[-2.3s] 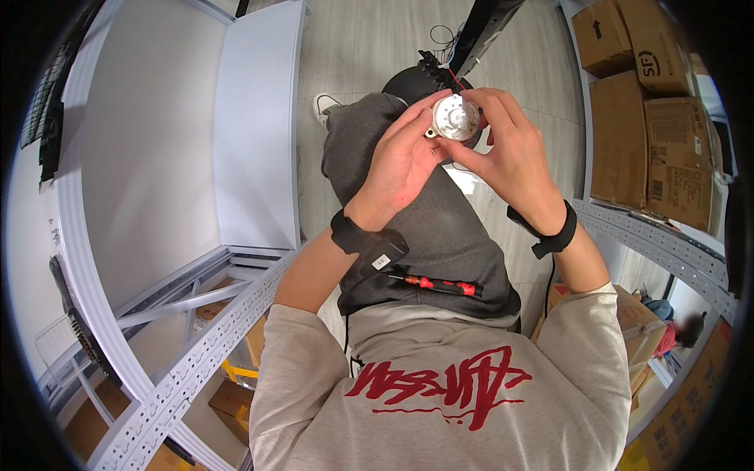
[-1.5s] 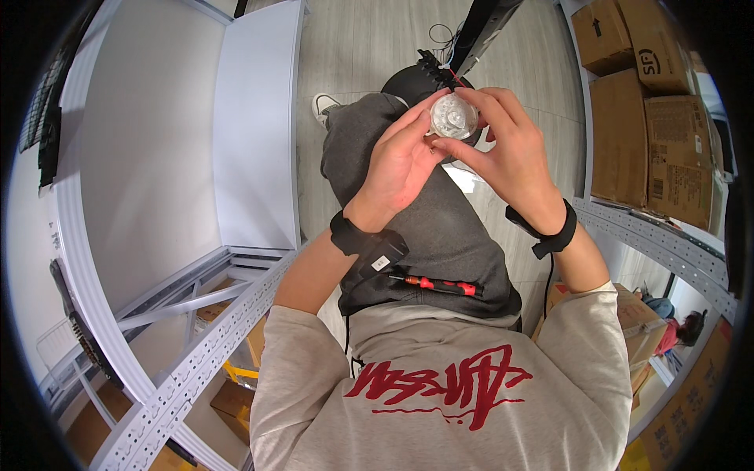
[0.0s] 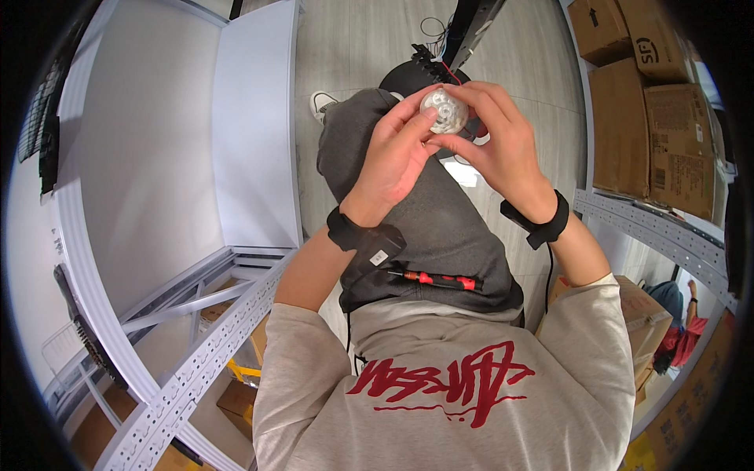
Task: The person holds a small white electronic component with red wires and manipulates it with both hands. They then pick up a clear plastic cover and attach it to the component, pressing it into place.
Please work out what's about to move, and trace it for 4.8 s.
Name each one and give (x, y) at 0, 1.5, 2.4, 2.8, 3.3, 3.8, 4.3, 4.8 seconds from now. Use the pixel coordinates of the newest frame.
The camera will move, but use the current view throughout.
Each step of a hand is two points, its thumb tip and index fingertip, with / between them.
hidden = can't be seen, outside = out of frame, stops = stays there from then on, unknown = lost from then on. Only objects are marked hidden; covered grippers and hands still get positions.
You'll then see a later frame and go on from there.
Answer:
left hand: (430, 107)/(443, 88) (436, 112)/(450, 100) (430, 108)/(449, 101) (433, 104)/(451, 96) (436, 107)/(447, 94) (435, 105)/(447, 90) (440, 108)/(445, 89) (447, 115)/(447, 91)
right hand: (443, 137)/(452, 89) (439, 145)/(454, 96) (442, 146)/(451, 91) (458, 137)/(460, 91) (460, 137)/(461, 97) (443, 162)/(437, 146) (442, 158)/(435, 138) (472, 127)/(475, 117)

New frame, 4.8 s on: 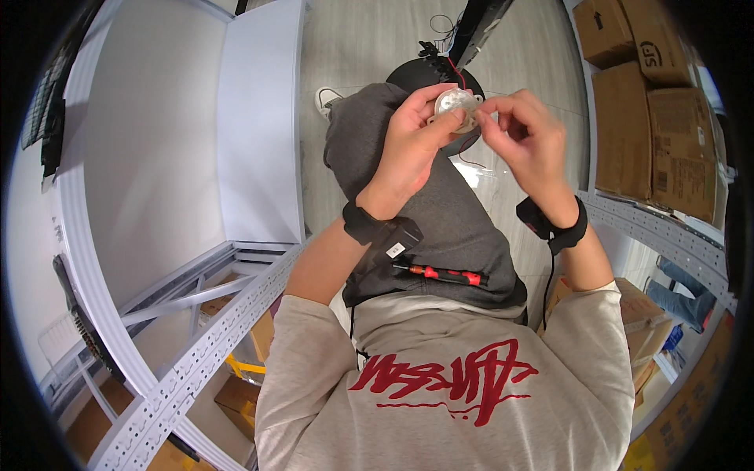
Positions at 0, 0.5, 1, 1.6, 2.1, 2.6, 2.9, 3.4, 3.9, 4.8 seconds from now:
left hand: (456, 109)/(456, 86) (463, 119)/(460, 89) (466, 123)/(461, 92) (466, 122)/(462, 94) (465, 121)/(461, 93) (466, 122)/(461, 95) (467, 122)/(459, 98) (466, 127)/(461, 100) (453, 108)/(455, 91) (449, 101)/(447, 88)
right hand: (481, 121)/(484, 112) (476, 109)/(480, 97) (474, 109)/(481, 101) (473, 103)/(471, 99) (475, 110)/(477, 96) (485, 118)/(489, 112) (485, 120)/(486, 113) (478, 114)/(485, 104) (488, 119)/(491, 110) (460, 131)/(464, 121)

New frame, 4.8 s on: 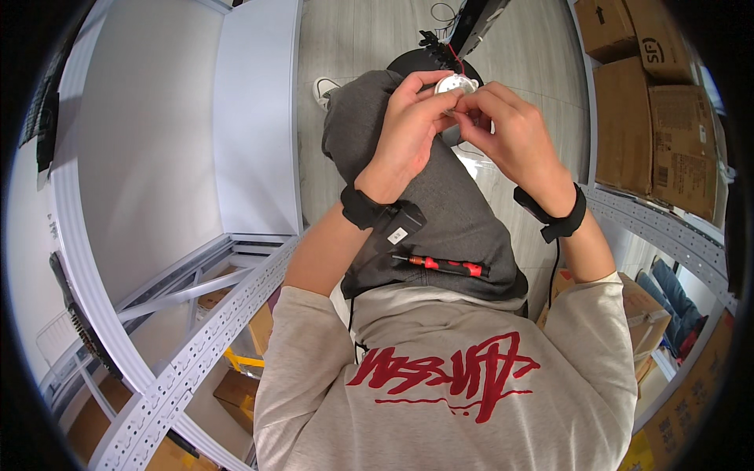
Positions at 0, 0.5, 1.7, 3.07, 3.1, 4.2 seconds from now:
red and black screwdriver: (445, 265) (445, 265) (445, 265) (445, 265) (445, 265) (513, 217)
right hand: (464, 119)/(467, 109) (463, 119)/(464, 109) (464, 119)/(466, 108) (466, 122)/(461, 107) (467, 122)/(464, 107) (530, 226)/(529, 199)

